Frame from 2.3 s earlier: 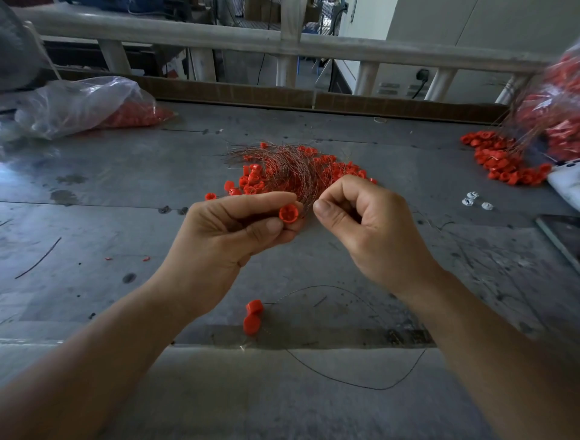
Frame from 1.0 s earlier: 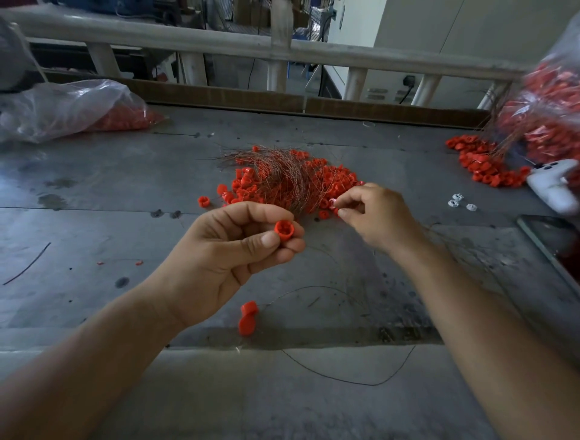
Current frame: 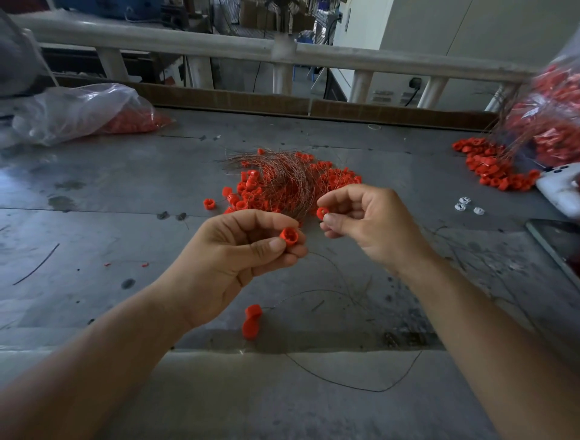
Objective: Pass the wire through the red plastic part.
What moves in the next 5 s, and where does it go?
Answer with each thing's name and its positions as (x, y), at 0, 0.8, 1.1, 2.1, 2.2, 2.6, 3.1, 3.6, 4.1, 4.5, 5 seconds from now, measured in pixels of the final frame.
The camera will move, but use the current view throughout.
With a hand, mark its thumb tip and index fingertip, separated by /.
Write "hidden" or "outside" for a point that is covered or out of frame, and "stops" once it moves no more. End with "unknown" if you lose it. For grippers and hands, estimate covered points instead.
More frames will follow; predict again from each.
red plastic cap with wire: (290, 236) (290, 236) (281, 232) (280, 241) (282, 241) (281, 241) (290, 256) (288, 252) (287, 244) stops
small red plastic plug: (322, 213) (316, 211) (306, 215) (285, 238) (286, 238) (284, 238) (293, 253) hidden hidden hidden hidden
left hand: (282, 250)/(300, 233) (282, 248)/(302, 233) (277, 246)/(298, 225) (277, 251)/(296, 234) (280, 250)/(297, 233) (276, 252)/(297, 238) (280, 259)/(292, 221) (294, 265)/(293, 205) (278, 249)/(288, 202) (315, 264)/(305, 210) (303, 256)/(305, 226)
right hand: (318, 217)/(316, 205) (313, 210)/(305, 202) (301, 216)/(294, 208) (284, 241)/(279, 222) (284, 242)/(282, 224) (280, 244)/(280, 226) (277, 265)/(268, 249) (280, 260)/(276, 256) (274, 254)/(268, 234) (283, 250)/(284, 251) (268, 271)/(274, 251)

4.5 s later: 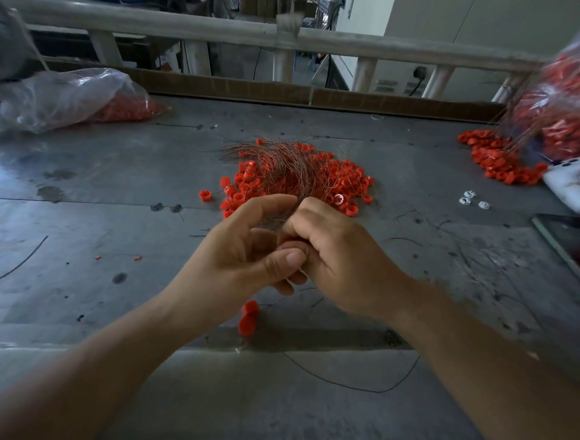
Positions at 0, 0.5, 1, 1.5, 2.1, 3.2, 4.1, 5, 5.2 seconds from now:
red plastic cap with wire: (285, 239) (283, 240) (276, 242) (257, 243) (274, 305) stops
red plastic cap with wire: (206, 195) (206, 195) (206, 195) (206, 195) (206, 195) (199, 197) (267, 210) (288, 244) (284, 244)
left hand: (316, 259)/(305, 201) (303, 250)/(305, 218) (295, 263)/(296, 246) (255, 244)/(272, 238) (286, 267)/(279, 266) (201, 193)/(205, 183) (279, 220)/(284, 206) (293, 256)/(298, 243) (289, 255)/(291, 242)
right hand: (281, 243)/(283, 245) (266, 266)/(272, 245) (284, 262)/(282, 245) (321, 259)/(319, 256) (303, 271)/(300, 258) (278, 280)/(278, 277) (299, 234)/(303, 236) (296, 230)/(286, 217) (312, 222)/(311, 220)

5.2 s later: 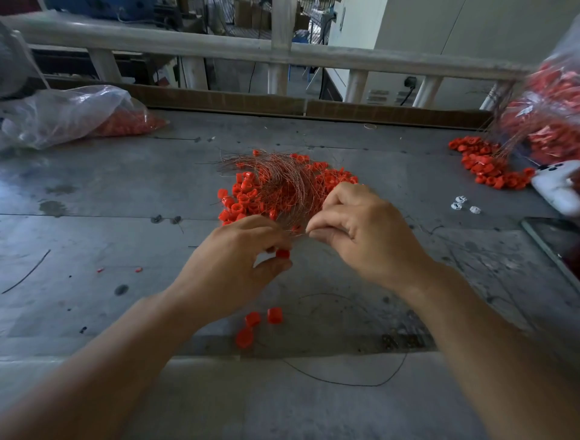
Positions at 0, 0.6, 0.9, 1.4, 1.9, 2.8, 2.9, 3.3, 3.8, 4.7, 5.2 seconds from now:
red plastic cap with wire: (283, 254) (288, 262) (284, 256) (285, 252) (280, 245) (270, 221) (276, 227) (274, 223) (273, 227) (285, 230) (290, 234)
left hand: (288, 264)/(290, 251) (292, 273)/(296, 260) (285, 266)/(290, 251) (287, 264)/(297, 249) (285, 256)/(300, 238) (274, 243)/(279, 210) (280, 249)/(290, 217) (280, 243)/(280, 211) (280, 247)/(288, 220) (279, 254)/(297, 205) (278, 252)/(302, 210)
right hand: (310, 232)/(309, 230) (291, 244)/(288, 240) (310, 224)/(307, 228) (292, 231)/(285, 226) (294, 238)/(288, 235) (320, 201)/(319, 208) (315, 204)/(316, 210) (307, 215)/(310, 224) (304, 216)/(305, 226) (298, 222)/(306, 248) (302, 220)/(310, 245)

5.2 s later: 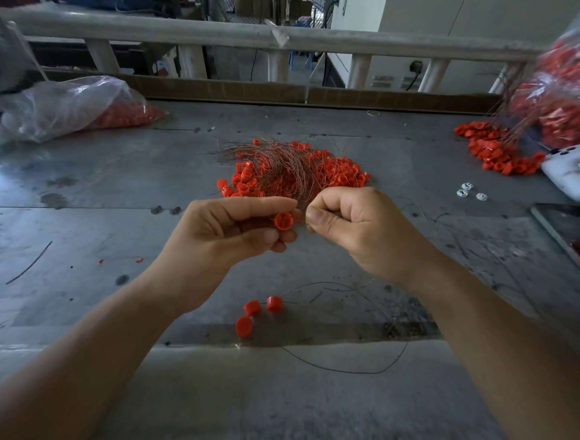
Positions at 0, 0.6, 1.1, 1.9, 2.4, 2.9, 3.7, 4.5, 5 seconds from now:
red plastic cap with wire: (284, 221) (286, 222) (284, 223) (277, 221) (271, 216) (273, 217) (277, 223) (276, 224) (276, 234)
small red plastic plug: hidden hidden hidden (347, 207) (336, 218) (333, 226) (306, 203) (282, 222) (282, 234)
left hand: (274, 240)/(298, 197) (273, 236)/(300, 199) (281, 240)/(300, 205) (267, 238)/(290, 211) (261, 236)/(282, 207) (263, 237)/(286, 210) (269, 238)/(286, 220) (272, 237)/(288, 215) (275, 245)/(294, 227)
right hand: (299, 207)/(306, 233) (302, 207)/(309, 230) (298, 209)/(305, 232) (352, 183)/(352, 192) (341, 209)/(341, 197) (324, 231)/(326, 226) (307, 204)/(296, 201) (280, 230)/(273, 209) (277, 240)/(277, 223)

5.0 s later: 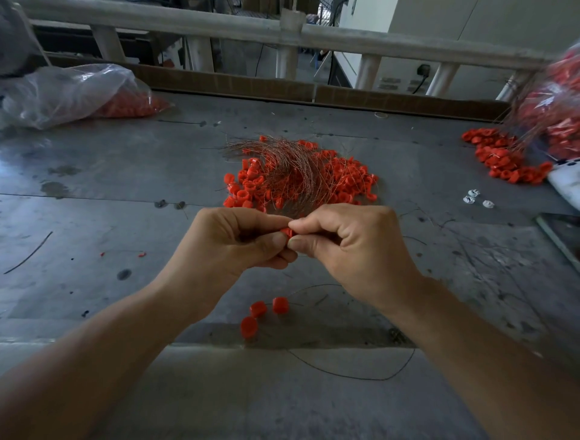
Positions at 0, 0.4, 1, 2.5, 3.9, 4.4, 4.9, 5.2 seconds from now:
red plastic cap with wire: (287, 232) (289, 233) (287, 234) (288, 224) (217, 232) (237, 267) (253, 295) (253, 295)
left hand: (286, 244)/(307, 226) (285, 245)/(295, 227) (278, 246)/(293, 211) (292, 227)/(295, 186) (224, 240)/(245, 217) (269, 285)/(292, 267) (220, 194)/(234, 187) (232, 213)/(235, 200)
right hand: (287, 238)/(287, 221) (285, 243)/(283, 217) (280, 242)/(280, 213) (295, 224)/(281, 205) (360, 190)/(370, 208) (346, 259)/(342, 259) (321, 228)/(321, 232) (344, 194)/(346, 205)

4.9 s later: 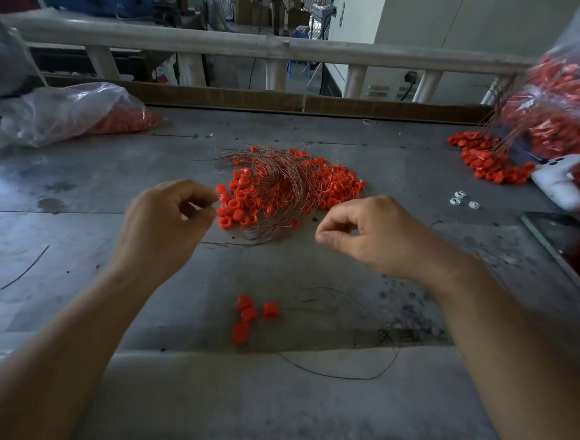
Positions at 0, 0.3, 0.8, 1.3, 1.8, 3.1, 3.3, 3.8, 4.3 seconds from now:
red plastic cap with wire: (225, 222) (225, 220) (209, 207) (223, 208) hidden (274, 231) (267, 223) (272, 226) (278, 231)
left hand: (213, 206)/(226, 199) (227, 224)/(229, 211) (217, 206)/(222, 200) (235, 210)/(237, 202) (238, 212)/(240, 204) (278, 236)/(286, 222) (268, 232)/(281, 213) (265, 236)/(283, 218) (270, 240)/(288, 219)
right hand: (311, 235)/(311, 239) (332, 203)/(335, 213) (337, 207)/(332, 202) (336, 188)/(336, 167) (365, 167)/(370, 153) (319, 194)/(318, 188) (316, 199)/(320, 193) (320, 221)/(323, 225) (323, 206)/(331, 215)

